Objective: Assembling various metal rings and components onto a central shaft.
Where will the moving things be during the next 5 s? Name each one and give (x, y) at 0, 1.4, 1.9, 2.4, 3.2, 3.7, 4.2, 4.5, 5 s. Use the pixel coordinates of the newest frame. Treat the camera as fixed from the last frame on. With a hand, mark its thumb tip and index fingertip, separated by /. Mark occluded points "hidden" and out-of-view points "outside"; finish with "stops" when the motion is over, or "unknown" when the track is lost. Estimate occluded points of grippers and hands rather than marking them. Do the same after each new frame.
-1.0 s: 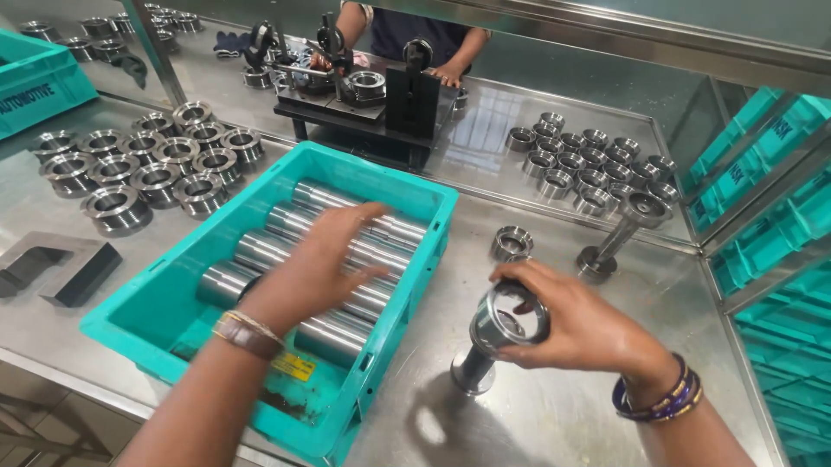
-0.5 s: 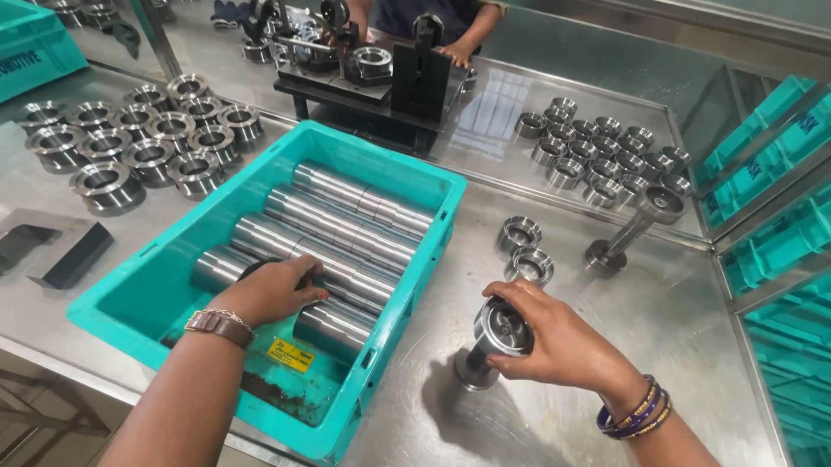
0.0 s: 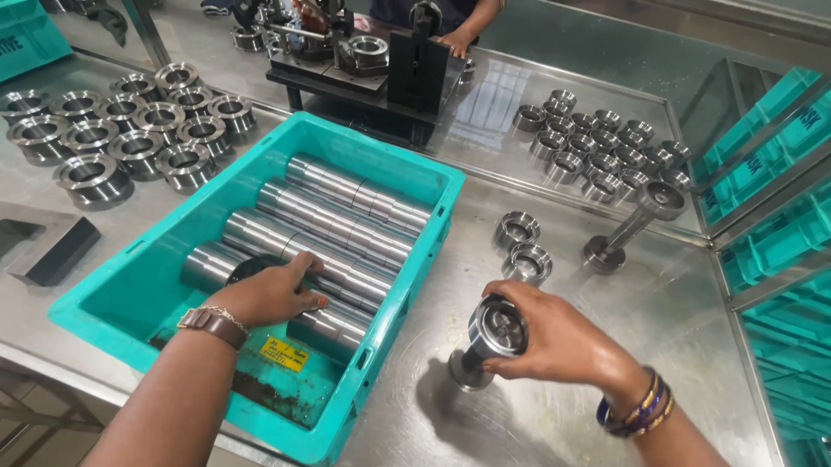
shiny steel ring: (497, 330) (510, 283) (490, 253) (488, 252) stops
shiny steel ring: (301, 291) (313, 267) (330, 265) (481, 292) (491, 348) (512, 339) (530, 307) (510, 291) (506, 288)
shiny steel ring: (319, 322) (319, 322) (319, 322) (322, 326) (324, 331) (321, 320) (328, 284) (336, 266) (494, 292)
left hand: (326, 304)/(316, 270) (309, 262)/(294, 231) (318, 251)/(301, 219) (456, 277)/(443, 222) (342, 308)/(330, 293) (340, 326)/(336, 281) (327, 262)/(322, 239) (332, 260)/(309, 213) (482, 348)/(537, 301)
right hand: (490, 371)/(484, 290) (491, 300)/(504, 255) (485, 269)/(506, 245) (458, 338)/(462, 244) (473, 389)/(461, 311) (493, 384)/(483, 297) (505, 318)/(528, 287) (502, 308)/(531, 287) (494, 370)/(458, 277)

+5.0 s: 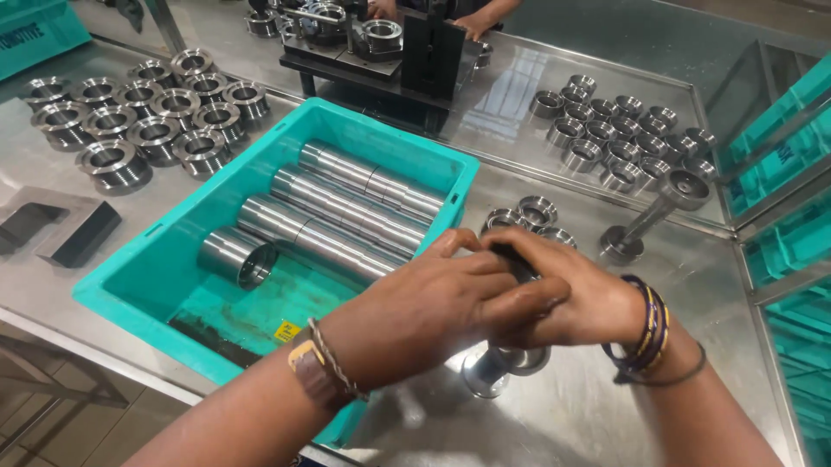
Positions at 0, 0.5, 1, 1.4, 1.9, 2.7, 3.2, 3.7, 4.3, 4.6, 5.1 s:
shiny steel ring: (514, 270) (510, 342) (508, 341) (507, 353) (539, 311) (570, 271) (568, 273) stops
shiny steel ring: (364, 314) (364, 314) (364, 314) (358, 313) (363, 301) (375, 220) (550, 302) (518, 374) (498, 369) (538, 335) (564, 313)
shiny steel ring: (249, 261) (249, 261) (249, 261) (249, 261) (249, 261) (249, 261) (249, 261) (260, 259) (257, 260) (253, 263) (260, 279)
left hand: (500, 324)/(559, 279) (375, 294)/(371, 272) (375, 301)/(369, 278) (375, 312)/(375, 275) (370, 312)/(375, 277) (357, 203)/(345, 176) (521, 348)/(582, 307) (274, 239)/(267, 202) (253, 258)/(242, 221) (237, 248)/(229, 224) (250, 262)/(245, 241)
right hand: (510, 348)/(477, 255) (496, 384)/(491, 304) (493, 379)/(495, 299) (496, 399)/(489, 313) (516, 347)/(530, 271) (548, 286)/(591, 268) (525, 360)/(494, 236) (498, 409)/(486, 324) (490, 409)/(480, 323) (518, 381)/(522, 293) (541, 321)/(569, 286)

